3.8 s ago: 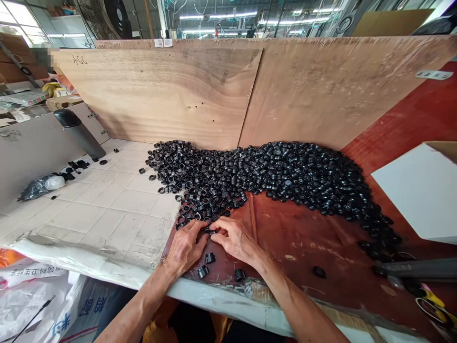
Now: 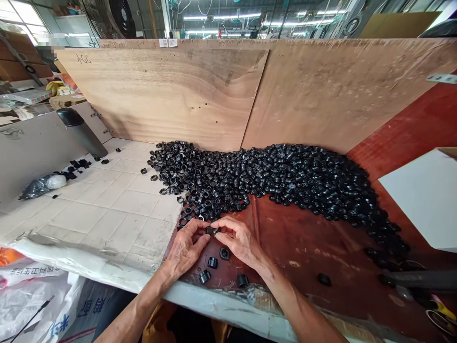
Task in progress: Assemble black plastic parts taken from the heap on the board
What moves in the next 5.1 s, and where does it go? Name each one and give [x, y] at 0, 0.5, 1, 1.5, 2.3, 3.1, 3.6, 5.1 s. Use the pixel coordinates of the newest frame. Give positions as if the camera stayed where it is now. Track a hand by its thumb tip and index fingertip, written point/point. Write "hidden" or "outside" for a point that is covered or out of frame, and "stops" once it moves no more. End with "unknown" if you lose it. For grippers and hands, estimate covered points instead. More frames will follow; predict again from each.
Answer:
black plastic part: [211, 230] [209, 230] [211, 231] [210, 233] [210, 231] [209, 232] [208, 230] [218, 256]
right hand: [218, 235]/[211, 231] [216, 235]/[211, 230] [214, 234]/[213, 222] [217, 229]/[217, 238] [216, 234]/[211, 231] [216, 230]/[213, 232] [211, 237]/[217, 244] [216, 232]/[212, 228]

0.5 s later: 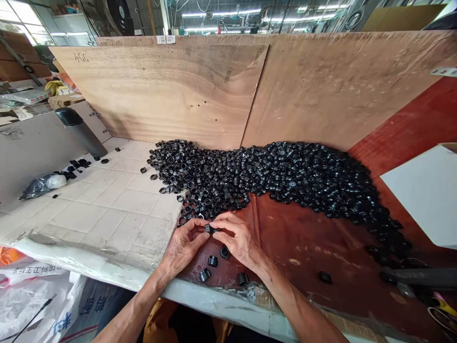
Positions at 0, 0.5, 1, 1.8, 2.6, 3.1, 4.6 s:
black plastic part: [209, 229] [210, 229] [210, 231] [210, 230] [209, 230] [208, 229] [218, 254]
right hand: [216, 234]/[211, 229] [214, 232]/[213, 221] [217, 228]/[217, 236] [216, 233]/[211, 229] [216, 229]/[213, 231] [211, 236]/[217, 242] [216, 231]/[212, 226]

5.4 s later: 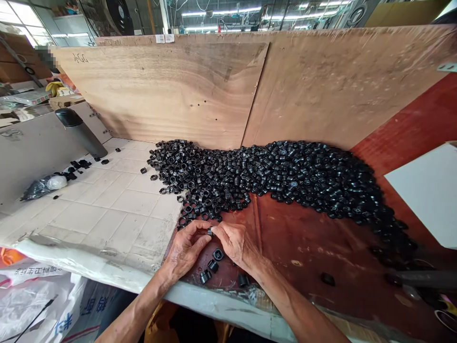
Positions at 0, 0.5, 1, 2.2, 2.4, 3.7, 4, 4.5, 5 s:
black plastic part: [210, 232] [209, 229] [210, 230] [218, 246] stops
left hand: [209, 236]/[211, 228] [207, 233]/[208, 225] [208, 235]/[210, 228] [206, 229]/[208, 228] [209, 231]/[209, 221] [216, 231]/[215, 222] stops
right hand: [215, 227]/[217, 238] [213, 233]/[218, 243] [215, 233]/[214, 234] [221, 227]/[218, 224] [221, 226]/[215, 221] [221, 227]/[218, 226] [221, 226]/[219, 223] [221, 227]/[218, 228] [223, 222]/[220, 214]

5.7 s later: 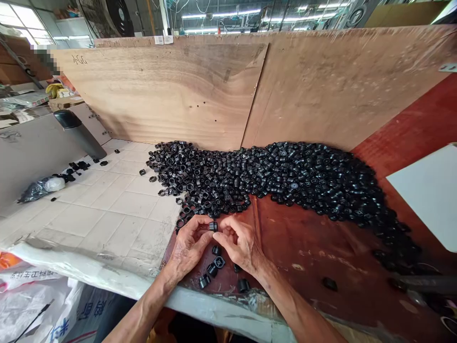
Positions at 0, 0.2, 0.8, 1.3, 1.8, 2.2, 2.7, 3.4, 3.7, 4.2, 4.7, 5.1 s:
handful of black plastic parts: hidden hidden hidden [215, 266] [221, 290] [198, 334] hidden hidden hidden hidden hidden hidden
black plastic part: hidden hidden hidden hidden hidden hidden hidden [189, 247] [192, 248] [194, 245] [200, 248] [202, 248]
left hand: [214, 233]/[213, 224] [214, 233]/[214, 225] [216, 235]/[217, 227] [212, 245]/[221, 240] [215, 276]/[224, 278] [187, 300]/[188, 317] [189, 232]/[181, 215] [195, 247]/[189, 237] [193, 251]/[192, 239] [197, 251]/[197, 241] [202, 257]/[196, 246] [202, 259]/[198, 249]
right hand: [217, 232]/[222, 238] [217, 231]/[221, 237] [219, 229]/[221, 235] [222, 229]/[226, 236] [220, 306]/[218, 280] [216, 332]/[215, 303] [257, 250]/[267, 228] [220, 238]/[216, 230] [210, 249]/[203, 246] [212, 246]/[207, 243] [206, 248]/[203, 246] [204, 250]/[203, 247]

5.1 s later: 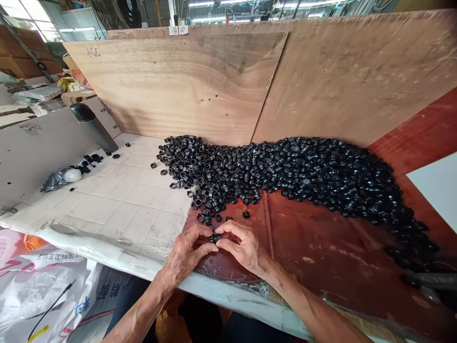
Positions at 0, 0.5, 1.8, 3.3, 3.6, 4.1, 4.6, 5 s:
black plastic part: [215, 237] [215, 240] [214, 238] [214, 236] [214, 236] [215, 238] [215, 237] [221, 254]
left hand: [216, 247]/[211, 238] [216, 249]/[214, 239] [213, 244]/[213, 236] [213, 243]/[211, 234] [212, 242]/[211, 234] [214, 245]/[213, 235] [214, 244]/[213, 236] [219, 254]/[216, 250]
right hand: [218, 239]/[216, 236] [219, 243]/[217, 239] [219, 238]/[216, 237] [220, 235]/[222, 247] [219, 240]/[223, 246] [221, 237]/[222, 243] [220, 241]/[218, 242] [223, 238]/[228, 244]

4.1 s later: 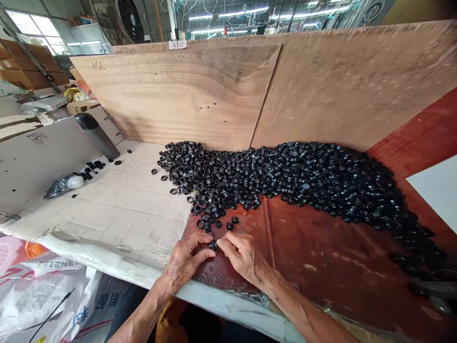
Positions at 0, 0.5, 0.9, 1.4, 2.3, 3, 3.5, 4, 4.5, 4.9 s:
black plastic part: [213, 245] [213, 244] [220, 261] stops
black plastic part: hidden [209, 231] [209, 231] [210, 237] [213, 241] stops
left hand: [214, 252]/[212, 242] [214, 251]/[212, 243] [218, 261]/[215, 257] [208, 240]/[212, 242] [213, 248]/[210, 238] [211, 250]/[212, 242] [213, 247]/[210, 240] [213, 252]/[209, 244] stops
right hand: [220, 244]/[221, 250] [219, 248]/[217, 249] [223, 245]/[227, 251] [234, 233]/[229, 234] [220, 245]/[215, 242] [218, 245]/[214, 246] [218, 243]/[211, 242] [217, 243]/[213, 240] [217, 242]/[226, 258] [217, 246]/[216, 247]

